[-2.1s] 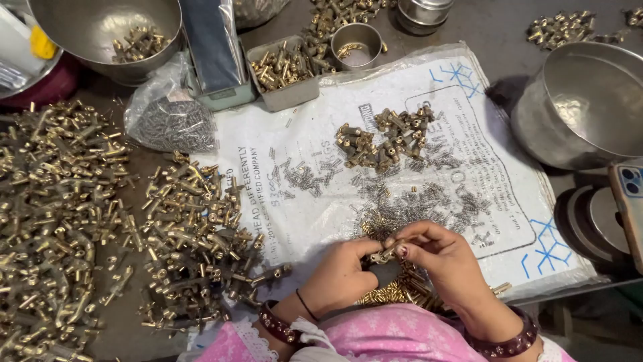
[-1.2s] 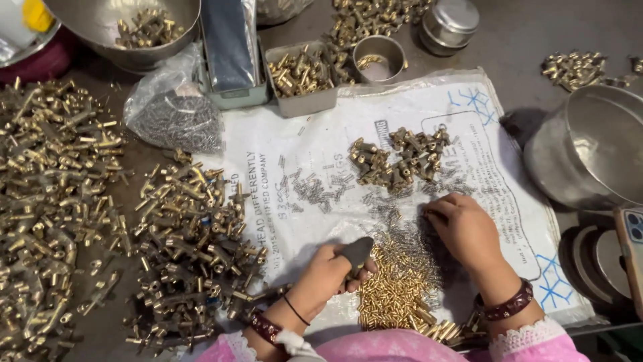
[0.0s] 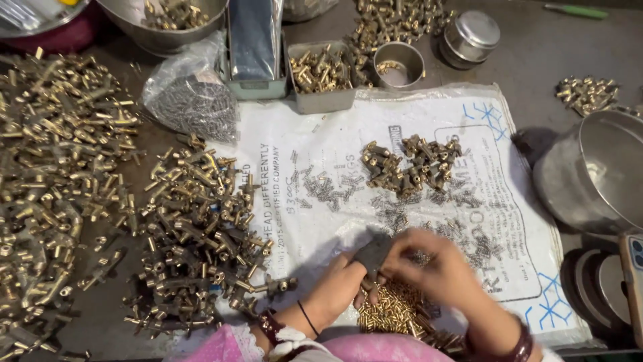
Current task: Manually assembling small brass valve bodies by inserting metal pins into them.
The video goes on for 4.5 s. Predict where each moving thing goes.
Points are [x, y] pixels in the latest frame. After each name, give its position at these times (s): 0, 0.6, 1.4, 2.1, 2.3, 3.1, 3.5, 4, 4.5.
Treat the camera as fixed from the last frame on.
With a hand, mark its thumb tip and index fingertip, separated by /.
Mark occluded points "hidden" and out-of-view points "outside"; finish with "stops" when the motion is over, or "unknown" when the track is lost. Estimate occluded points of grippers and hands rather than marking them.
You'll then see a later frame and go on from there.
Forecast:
small brass valve body: hidden [363, 253] [370, 266] [360, 248] [359, 253] [381, 277] [360, 276] [347, 261] [354, 264]
left hand: [373, 260]/[386, 269] [367, 276]/[380, 245] [371, 284]/[384, 265] [368, 264]/[378, 249] [370, 269]/[376, 255] [377, 299]/[391, 285] [364, 255]/[373, 266] [343, 240]/[359, 263] [347, 241]/[366, 258]
right hand: [390, 267]/[392, 260] [433, 196]/[431, 186] [406, 250]/[401, 242] [423, 317]/[422, 302] [429, 321]/[426, 304] [398, 267]/[392, 263] [421, 213]/[417, 206] [409, 220]/[404, 211] [383, 256]/[380, 246]

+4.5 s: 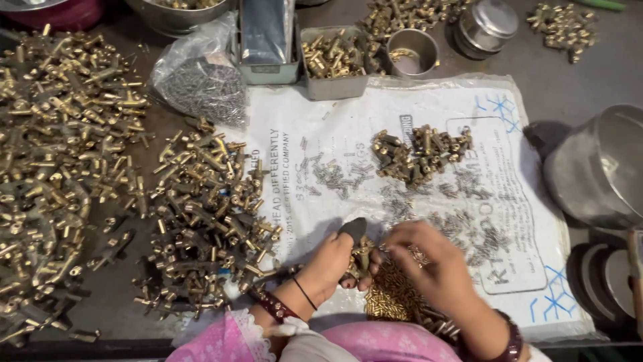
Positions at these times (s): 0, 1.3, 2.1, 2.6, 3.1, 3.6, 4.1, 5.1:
small brass valve body: hidden [358, 239] [361, 256] [361, 246] [377, 260] [375, 268] [381, 266] [367, 292]
cylindrical brass pin: hidden hidden hidden [434, 318] [402, 264] hidden hidden hidden
left hand: [355, 234]/[374, 252] [366, 257]/[375, 242] [377, 270]/[379, 263] [360, 263]/[382, 248] [379, 277]/[390, 254] [387, 280]/[394, 263] [387, 282]/[392, 259] [386, 271]/[391, 283]
right hand: [394, 251]/[392, 241] [362, 199]/[359, 190] [466, 254]/[462, 246] [445, 328]/[442, 309] [419, 275]/[415, 258] [465, 263]/[453, 224] [427, 267]/[427, 230] [393, 285]/[390, 272]

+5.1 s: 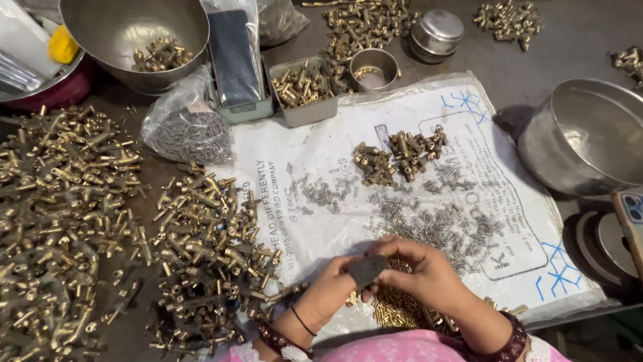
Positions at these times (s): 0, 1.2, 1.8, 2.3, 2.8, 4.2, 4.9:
small brass valve body: [360, 290] [345, 271] hidden hidden hidden hidden hidden
small brass valve body: hidden hidden hidden hidden hidden [369, 230] [369, 262]
left hand: [373, 266]/[381, 277] [344, 237]/[362, 248] [332, 253]/[340, 234] [378, 274]/[374, 236] [372, 264]/[377, 254] [371, 245]/[377, 224] [379, 273]/[385, 258]
right hand: [380, 277]/[375, 265] [363, 258]/[360, 250] [367, 275]/[368, 260] [408, 190]/[408, 176] [431, 168]/[429, 148] [395, 235]/[391, 227] [393, 264]/[384, 256]

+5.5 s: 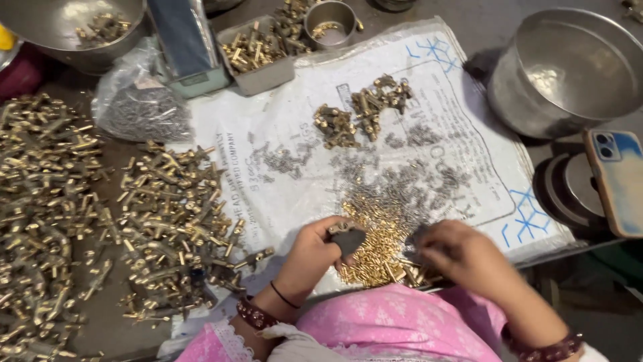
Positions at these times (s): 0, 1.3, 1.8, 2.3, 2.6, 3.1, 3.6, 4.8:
small brass valve body: [341, 228] [353, 252] [339, 251] [330, 240] [330, 241] [329, 241] [385, 121] hidden
left hand: [343, 246]/[359, 226] [363, 273]/[374, 264] [341, 233]/[356, 244] [328, 215]/[343, 237] [324, 217]/[339, 238] [325, 222]/[340, 231] [328, 223]/[338, 230] [326, 232]/[334, 198]
right hand: [427, 256]/[424, 244] [358, 246]/[349, 237] [395, 170]/[392, 161] [391, 179]/[395, 170] [339, 237]/[339, 226] [338, 236]/[336, 226] [376, 135]/[377, 126] [359, 185]/[355, 178]

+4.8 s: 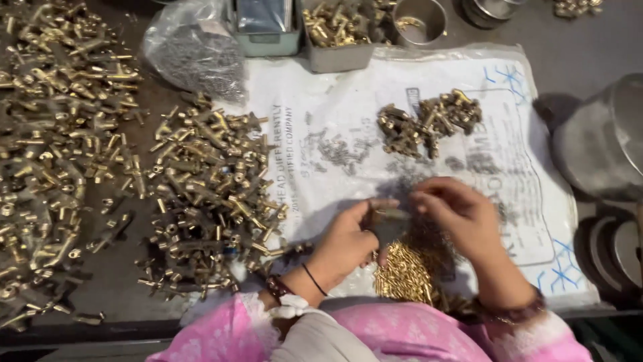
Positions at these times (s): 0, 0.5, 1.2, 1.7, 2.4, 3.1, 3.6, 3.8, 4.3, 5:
small brass valve body: [387, 213] [369, 207] [394, 232] [368, 213] [397, 245] [361, 230] [362, 234] [362, 240] [367, 239] [480, 120]
left hand: [384, 239]/[399, 206] [373, 224]/[380, 192] [387, 251]/[395, 219] [370, 233]/[386, 217] [404, 263]/[409, 248] [366, 206]/[378, 219] [361, 207]/[378, 221] [366, 205]/[380, 222] [370, 213]/[382, 229] [371, 218]/[369, 243]
right hand: [427, 199]/[422, 190] [395, 233]/[394, 217] [415, 231]/[414, 218] [440, 304]/[445, 287] [417, 235]/[420, 230] [393, 252]/[387, 237] [403, 229]/[402, 218] [385, 231]/[388, 220] [385, 232]/[387, 222] [467, 126]/[476, 110]

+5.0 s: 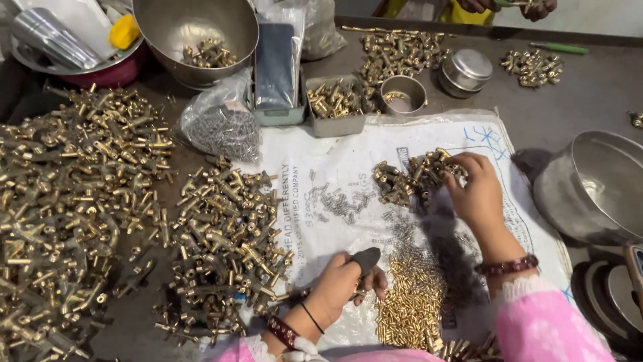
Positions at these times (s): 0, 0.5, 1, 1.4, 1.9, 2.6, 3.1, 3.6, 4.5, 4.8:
small brass valve body: hidden hidden [440, 197] [364, 250] [369, 266] [360, 255] [381, 272] [372, 295] [361, 278] [362, 284]
left hand: [369, 259]/[368, 282] [376, 261]/[387, 272] [371, 271]/[380, 258] [372, 268]/[380, 244] [385, 280]/[388, 263] [366, 268]/[376, 260] [384, 287]/[394, 269] [392, 272]/[400, 286] [362, 249]/[378, 261] [367, 257]/[380, 266]
right hand: [445, 174]/[450, 161] [445, 190]/[446, 182] [446, 202]/[446, 189] [387, 244]/[382, 227] [389, 268]/[388, 260] [436, 333]/[432, 319] [410, 265]/[402, 255] [402, 282]/[394, 265] [386, 263]/[381, 252] [382, 272]/[384, 263]

